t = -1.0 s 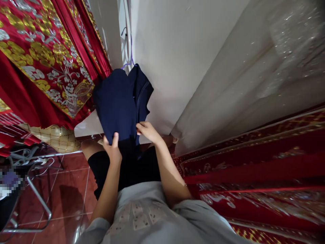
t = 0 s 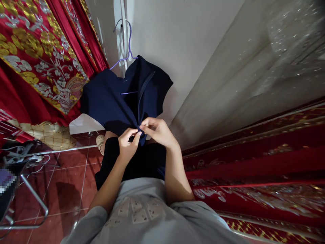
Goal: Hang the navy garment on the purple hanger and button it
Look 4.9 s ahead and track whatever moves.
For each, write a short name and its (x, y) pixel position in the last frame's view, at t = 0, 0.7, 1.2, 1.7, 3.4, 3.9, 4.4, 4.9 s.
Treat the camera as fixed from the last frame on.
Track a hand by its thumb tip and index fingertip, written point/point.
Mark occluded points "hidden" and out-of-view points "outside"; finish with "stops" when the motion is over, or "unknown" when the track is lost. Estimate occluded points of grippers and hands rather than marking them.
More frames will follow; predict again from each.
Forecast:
navy garment: (126, 98) (122, 103) (131, 104) (136, 100) (140, 117) (131, 116) (125, 113) (124, 116)
purple hanger: (128, 62) (128, 62) (128, 62) (128, 62) (128, 62) (128, 62) (136, 66) (133, 65)
left hand: (141, 132)/(142, 134) (132, 112)/(133, 105) (125, 66)/(122, 72) (103, 108)/(102, 115) (110, 114)/(108, 119) unknown
right hand: (139, 128)/(142, 130) (135, 69)/(135, 71) (130, 90)/(130, 93) (123, 116)/(122, 117) (152, 96)/(158, 94) (147, 87)/(153, 94) (145, 87)/(151, 96) (143, 90)/(144, 99)

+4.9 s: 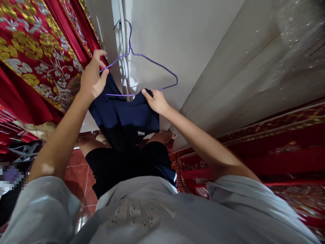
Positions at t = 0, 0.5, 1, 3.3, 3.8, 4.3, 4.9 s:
navy garment: (124, 115) (138, 101) hidden (131, 101) (131, 99) (130, 99) (121, 101)
purple hanger: (132, 64) (127, 60) hidden (122, 63) stops
left hand: (109, 71)/(107, 61) (102, 62)/(101, 67) unknown
right hand: (142, 88)/(144, 98) (169, 67)/(171, 75) unknown

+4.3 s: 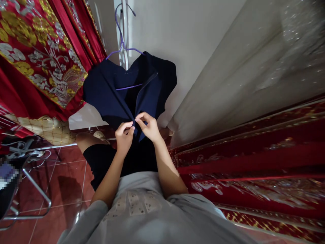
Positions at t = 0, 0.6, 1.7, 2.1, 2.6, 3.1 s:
navy garment: (130, 94) (121, 95) (134, 91) (138, 106) (125, 124) (114, 121)
left hand: (135, 126)/(134, 124) (135, 103)/(137, 99) unknown
right hand: (136, 118)/(136, 119) (133, 58)/(135, 61) (127, 102)/(128, 105) (135, 118)/(136, 120) (123, 130)/(120, 119) (132, 134)/(129, 132)

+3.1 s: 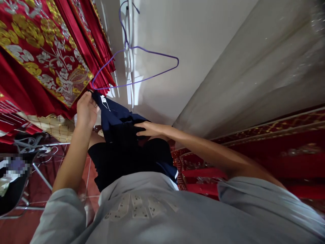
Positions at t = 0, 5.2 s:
navy garment: (118, 121) (128, 93)
left hand: (92, 89)/(91, 96) (102, 112)/(96, 111)
right hand: (135, 134)/(133, 132) (145, 116)/(149, 118)

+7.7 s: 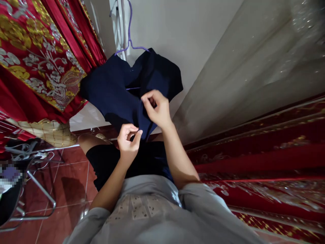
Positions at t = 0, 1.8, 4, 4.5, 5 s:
navy garment: (131, 91) (134, 101) (139, 96) (135, 91) (110, 114)
purple hanger: (130, 53) (130, 53) (123, 48) (124, 43) (101, 79)
left hand: (143, 129)/(136, 129) (102, 103)/(98, 107) (107, 64)/(109, 56) (103, 67)/(97, 65) (110, 82)/(114, 91)
right hand: (143, 95)/(142, 99) (137, 118)/(135, 119) unknown

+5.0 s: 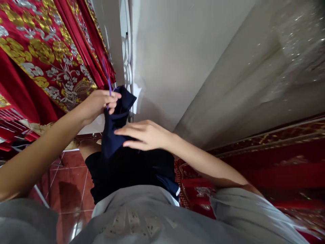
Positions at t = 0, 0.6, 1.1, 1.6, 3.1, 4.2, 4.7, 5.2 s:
navy garment: (116, 121) (124, 117) (131, 88) (140, 104) (133, 101) (133, 110) (137, 109) (134, 102)
purple hanger: (110, 89) (108, 81) (126, 45) (130, 70) stops
left hand: (118, 92)/(120, 100) (83, 79)/(85, 80) (122, 111)/(119, 110) (127, 120)/(124, 126) (135, 136)/(136, 137) (136, 74)/(132, 79) (129, 56)/(131, 59) (125, 54)/(123, 66)
right hand: (126, 141)/(117, 132) (165, 79)/(161, 90) (190, 48)/(183, 60) (199, 83)/(199, 84) (137, 122)/(136, 124) (140, 67)/(140, 68) (140, 95)/(139, 95) (139, 98)/(138, 99)

